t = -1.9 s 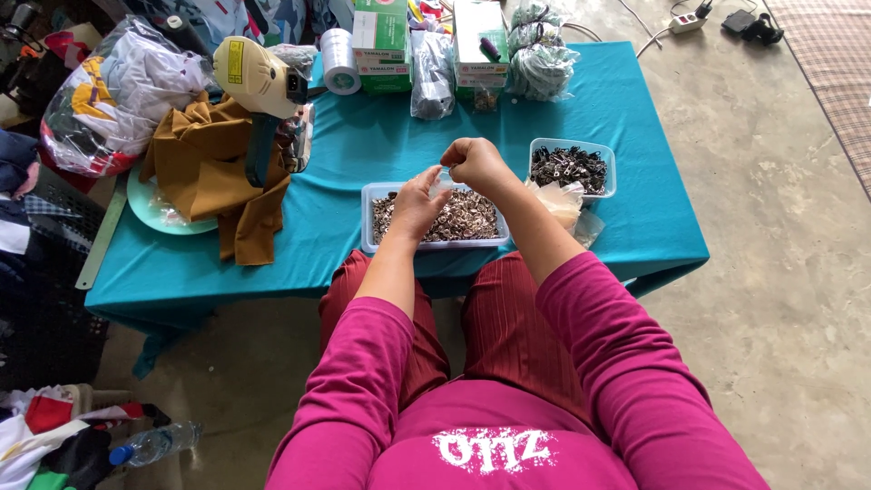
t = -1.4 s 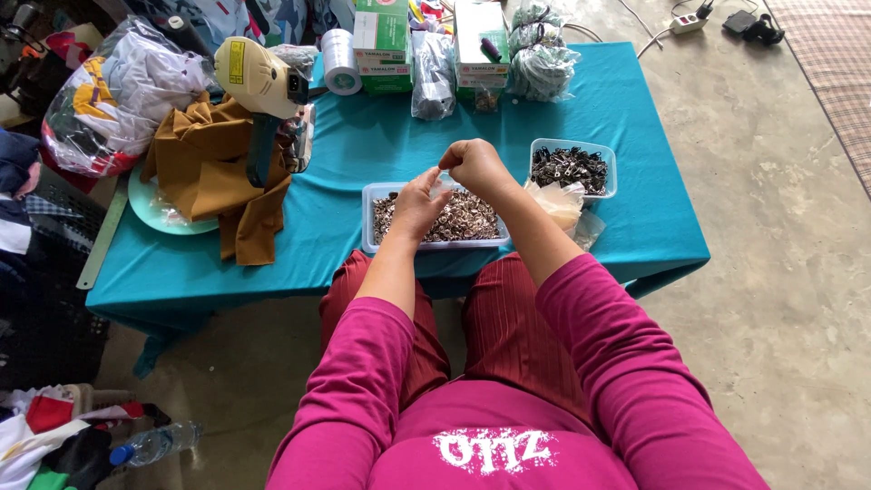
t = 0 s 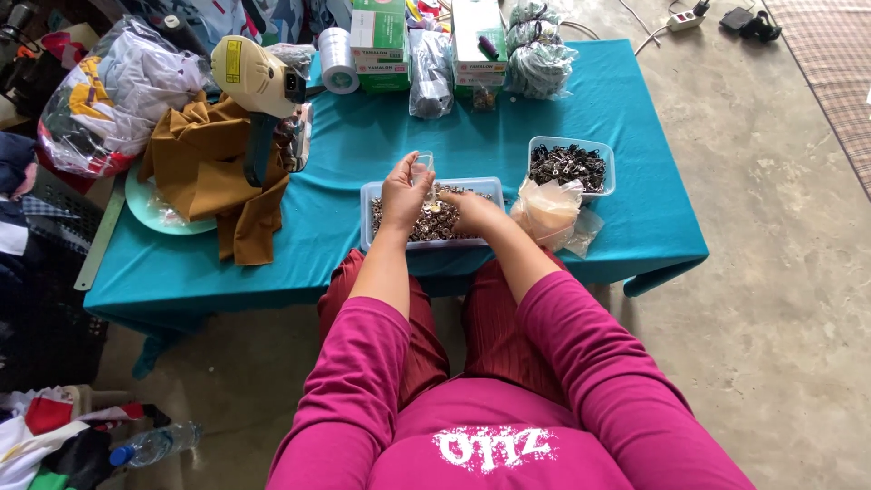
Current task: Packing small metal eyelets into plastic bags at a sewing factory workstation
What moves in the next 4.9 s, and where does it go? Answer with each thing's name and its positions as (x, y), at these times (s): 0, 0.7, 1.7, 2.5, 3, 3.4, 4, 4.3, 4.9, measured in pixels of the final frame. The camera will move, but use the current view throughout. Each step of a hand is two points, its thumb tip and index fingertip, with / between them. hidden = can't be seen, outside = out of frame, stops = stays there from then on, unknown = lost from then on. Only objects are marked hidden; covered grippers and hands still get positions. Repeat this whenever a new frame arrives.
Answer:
small clear zip bag: (422, 170) (427, 179) (439, 188) stops
left hand: (432, 171)/(414, 151) (437, 185)/(424, 162) (444, 195)/(439, 170) stops
right hand: (458, 227)/(438, 194) (466, 202)/(457, 189) (456, 174)/(450, 161) (454, 176)/(449, 160) stops

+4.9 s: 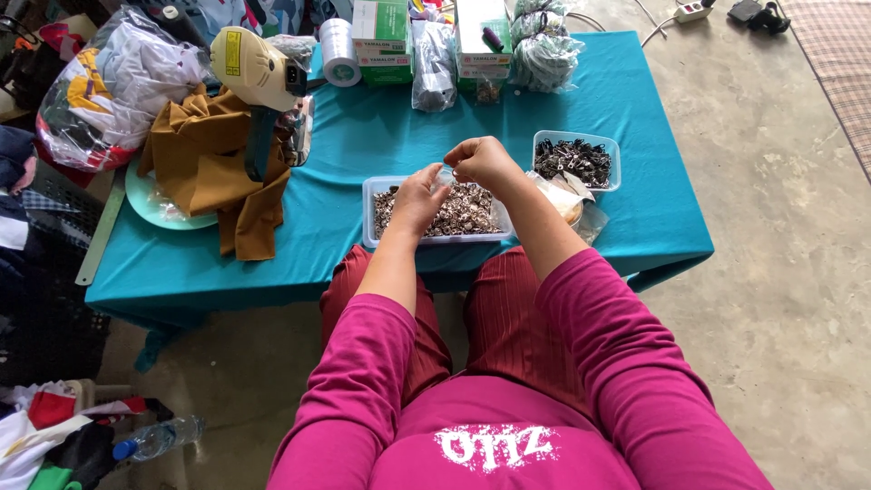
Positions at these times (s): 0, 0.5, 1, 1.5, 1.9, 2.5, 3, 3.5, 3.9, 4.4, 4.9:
small clear zip bag: (444, 178) (443, 177) (443, 178) (443, 177) (443, 177) (440, 164) (443, 163) (438, 172) (372, 163) (277, 194) (260, 196)
left hand: (448, 188)/(443, 166) (448, 187)/(443, 165) (449, 186)/(444, 165) (448, 185)/(444, 164) (447, 185)/(443, 163) (453, 179)/(435, 144) (460, 186)/(463, 162) (443, 160)/(447, 155) (379, 162)/(382, 156) (266, 195)/(266, 191) (318, 173)/(281, 161)
right hand: (456, 170)/(446, 156) (459, 171)/(446, 156) (455, 167)/(442, 150) (452, 163)/(439, 156) (452, 162)/(435, 156) (445, 164)/(444, 159) (440, 153)/(443, 148) (443, 163)/(448, 162) (450, 194)/(449, 180) (465, 184)/(463, 176) (514, 203)/(524, 177)

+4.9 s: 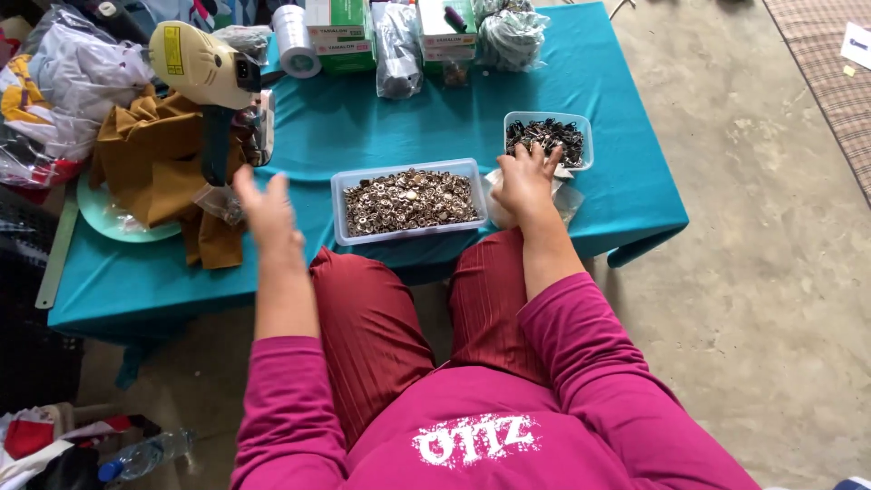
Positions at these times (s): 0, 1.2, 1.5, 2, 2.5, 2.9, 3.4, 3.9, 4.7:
small clear zip bag: hidden (423, 178) (410, 163) (400, 169) (413, 180) (421, 194) (407, 216) (370, 157) (381, 154)
flat translucent empty zip bags: hidden (431, 176) (502, 131) (541, 164) stops
left hand: (284, 175)/(244, 165) (422, 165)/(422, 162) (395, 152)/(397, 152) (400, 161)/(395, 162) (421, 173)/(418, 174) (427, 179)/(436, 182) (430, 202)/(424, 206) (383, 142)/(372, 129) (403, 159)/(383, 141)
right hand: (491, 190)/(499, 162) (432, 149)/(436, 139) (517, 113)/(517, 112) (503, 163)/(509, 148) (424, 175)/(419, 173) (424, 195)/(411, 194) (413, 171)/(418, 212) (415, 212)/(405, 170) (430, 194)/(421, 184)

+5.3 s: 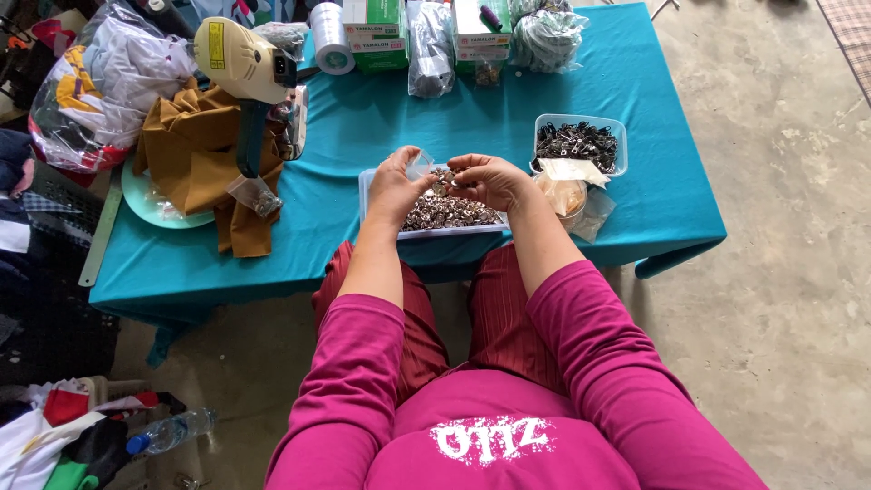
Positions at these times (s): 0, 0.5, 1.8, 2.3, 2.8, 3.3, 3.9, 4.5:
left hand: (437, 179)/(422, 153) (442, 185)/(432, 161) (447, 182)/(437, 161) stops
right hand: (454, 181)/(449, 163) (451, 165)/(446, 146) (447, 158)/(440, 143) (449, 160)/(440, 143) (448, 160)/(440, 143) (447, 161)/(439, 142) (449, 162)/(436, 144) (444, 162)/(432, 149)

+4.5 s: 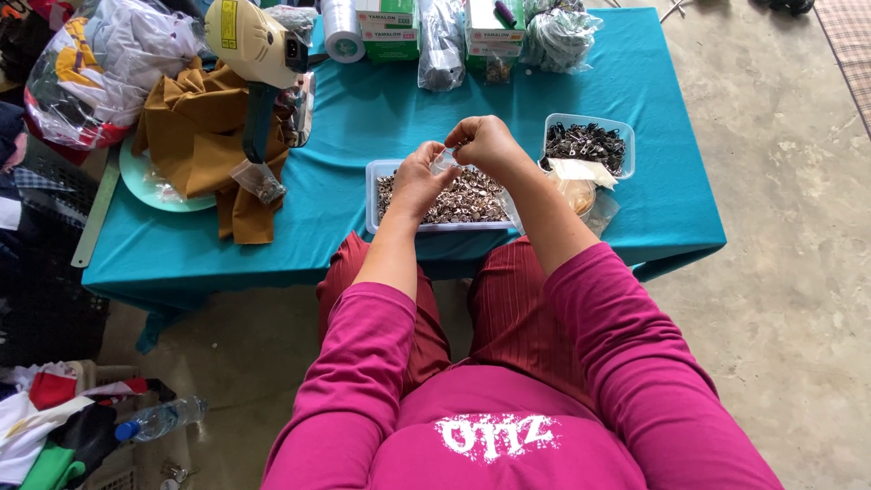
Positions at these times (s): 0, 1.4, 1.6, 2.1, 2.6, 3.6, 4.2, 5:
right hand: (455, 158)/(444, 144) (456, 152)/(443, 141) (457, 148)/(442, 138) (462, 207)/(446, 177) (468, 192)/(457, 194) (463, 157)/(461, 137) (457, 159)/(451, 143) (455, 155)/(451, 141)

